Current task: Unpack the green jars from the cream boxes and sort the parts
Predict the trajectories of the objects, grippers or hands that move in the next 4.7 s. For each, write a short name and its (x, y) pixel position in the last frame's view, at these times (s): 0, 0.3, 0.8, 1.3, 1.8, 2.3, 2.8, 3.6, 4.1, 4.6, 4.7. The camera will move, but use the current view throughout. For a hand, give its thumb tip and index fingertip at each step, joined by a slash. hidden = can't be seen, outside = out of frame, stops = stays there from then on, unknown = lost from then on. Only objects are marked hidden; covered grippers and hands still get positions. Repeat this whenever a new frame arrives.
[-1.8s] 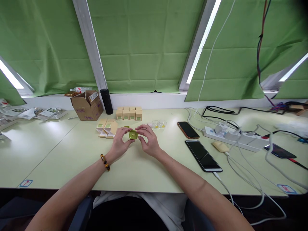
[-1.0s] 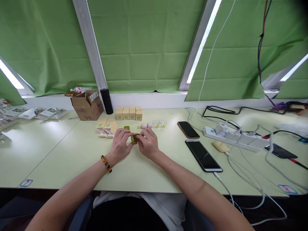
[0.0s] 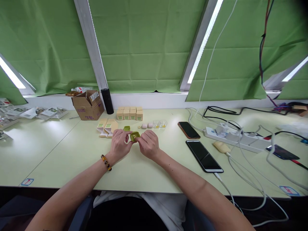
green square jar lid: (135, 137) (135, 137) (125, 128) (121, 126) (119, 125) (119, 125) (119, 120) (121, 120) (122, 126) stops
tiny yellow-green lid knob: hidden hidden (138, 133) hidden hidden hidden hidden (136, 126) stops
left hand: (134, 138)/(132, 134) (134, 137)/(132, 134) (126, 131)/(123, 127) (122, 128)/(119, 123) (121, 128)/(118, 122) (121, 128)/(118, 123) (120, 125)/(118, 121) (122, 123)/(119, 118) (121, 128)/(120, 126) (123, 130)/(123, 127) (123, 129)/(123, 126)
right hand: (138, 137)/(137, 141) (137, 138)/(137, 141) (141, 132)/(139, 135) (138, 126)/(136, 127) (132, 129)/(131, 128) (130, 128)/(130, 129) (134, 133)/(130, 130) (138, 145)/(134, 141) stops

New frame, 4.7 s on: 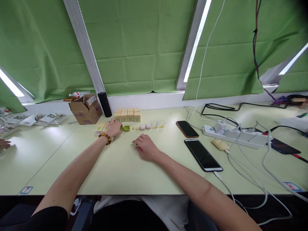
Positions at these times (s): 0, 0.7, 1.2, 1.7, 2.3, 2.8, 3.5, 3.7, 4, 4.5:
cream box with green label: (137, 117) (137, 117) (137, 117) (138, 117) (138, 116) (138, 121) (135, 141) stops
left hand: (122, 132)/(122, 129) (138, 130)/(137, 128) (137, 129)/(137, 127) (134, 120)/(136, 113) (135, 120)/(138, 116) (135, 120)/(130, 115) (132, 137)/(131, 133) (132, 139)/(132, 133) (132, 143)/(132, 134) (127, 146)/(134, 133)
right hand: (137, 147)/(133, 144) (137, 147)/(133, 144) (137, 147)/(132, 144) (137, 147)/(133, 143) (137, 146)/(133, 142) (144, 136)/(142, 128) (140, 147)/(137, 134) (138, 149)/(137, 134) (139, 148)/(137, 134) (136, 150)/(138, 131)

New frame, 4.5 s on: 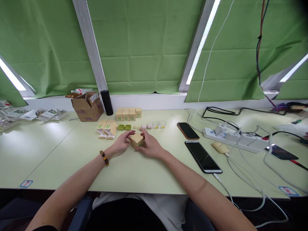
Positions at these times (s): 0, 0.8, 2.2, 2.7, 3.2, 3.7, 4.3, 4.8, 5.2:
cream box with green label: (137, 141) (137, 138) (137, 137) (137, 139) (137, 137) (138, 134) (136, 133) (136, 133) (138, 135)
left hand: (128, 144)/(135, 132) (129, 140)/(131, 136) (133, 141)/(137, 133) (133, 142)/(139, 136) (132, 141)/(135, 132) (134, 140)/(136, 132) (133, 139)/(133, 126) (132, 139)/(134, 126) (132, 141)/(142, 132)
right hand: (137, 149)/(139, 130) (143, 143)/(141, 130) (139, 139)/(141, 129) (140, 143)/(141, 128) (144, 135)/(147, 125) (148, 130)/(152, 124) (148, 137)/(141, 136) (145, 139)/(140, 136) (141, 138)/(139, 137)

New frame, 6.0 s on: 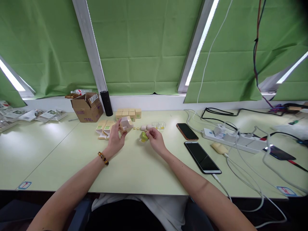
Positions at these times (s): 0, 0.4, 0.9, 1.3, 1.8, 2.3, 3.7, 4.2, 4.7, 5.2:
cream box with green label: (126, 124) (129, 128) (131, 130) (137, 133) (138, 131) stops
green jar lid with pink insert: (144, 135) (140, 142) stops
small clear jar: (142, 139) (139, 146) stops
left hand: (126, 132)/(121, 119) (124, 128)/(128, 125) (127, 129)/(134, 129) (129, 131)/(132, 126) (135, 138)/(133, 127) (135, 139)/(133, 127) (136, 142)/(134, 129) (133, 137)/(134, 132) (135, 138)/(135, 134) (133, 137)/(132, 133)
right hand: (145, 132)/(147, 134) (141, 139)/(140, 141) (140, 136)/(139, 134) (140, 136)/(138, 133) (142, 133)/(141, 131) (142, 134)/(140, 130) (142, 133)/(141, 130) (142, 133)/(140, 130) (144, 131)/(142, 129) (143, 136)/(142, 137)

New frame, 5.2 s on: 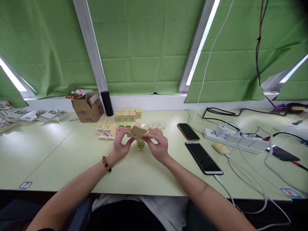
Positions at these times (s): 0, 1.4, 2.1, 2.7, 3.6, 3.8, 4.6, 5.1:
cream box with green label: (139, 132) (110, 126) (105, 149) (106, 144) stops
green jar lid with pink insert: (141, 143) (141, 143) (141, 143) (141, 143) (141, 143) (139, 140) (140, 134) (140, 133)
small clear jar: (141, 148) (141, 148) (141, 148) (141, 148) (140, 147) (139, 145) (139, 138) (139, 136)
left hand: (134, 137)/(132, 134) (110, 133)/(107, 131) (100, 149)/(95, 157) (98, 141)/(94, 145) (137, 147)/(141, 137) (139, 147)/(139, 135) (138, 137)/(134, 131) (139, 138)/(133, 131)
right hand: (144, 137)/(142, 137) (147, 134)/(146, 131) (144, 137)/(143, 133) (144, 137)/(142, 133) (141, 151)/(139, 139) (139, 148)/(140, 136) (138, 142)/(141, 131) (136, 144)/(140, 130)

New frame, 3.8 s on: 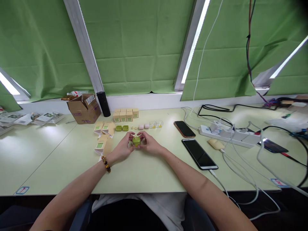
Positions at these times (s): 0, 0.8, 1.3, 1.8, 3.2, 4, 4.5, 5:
green jar lid with pink insert: (136, 140) (136, 133) (135, 133) (137, 134) (134, 136) (135, 139) stops
small clear jar: (136, 144) (136, 137) (135, 136) (136, 137) (135, 137) (133, 141) stops
left hand: (136, 146)/(136, 135) (135, 137)/(131, 131) (136, 137)/(130, 131) (135, 138)/(130, 133) (137, 139)/(134, 132) (136, 144)/(135, 135) stops
right hand: (137, 147)/(137, 136) (135, 142)/(138, 131) (133, 144)/(137, 130) (133, 143)/(135, 130) (136, 141)/(137, 131) (138, 139)/(135, 137) (139, 139)/(137, 140) (139, 137)/(137, 139)

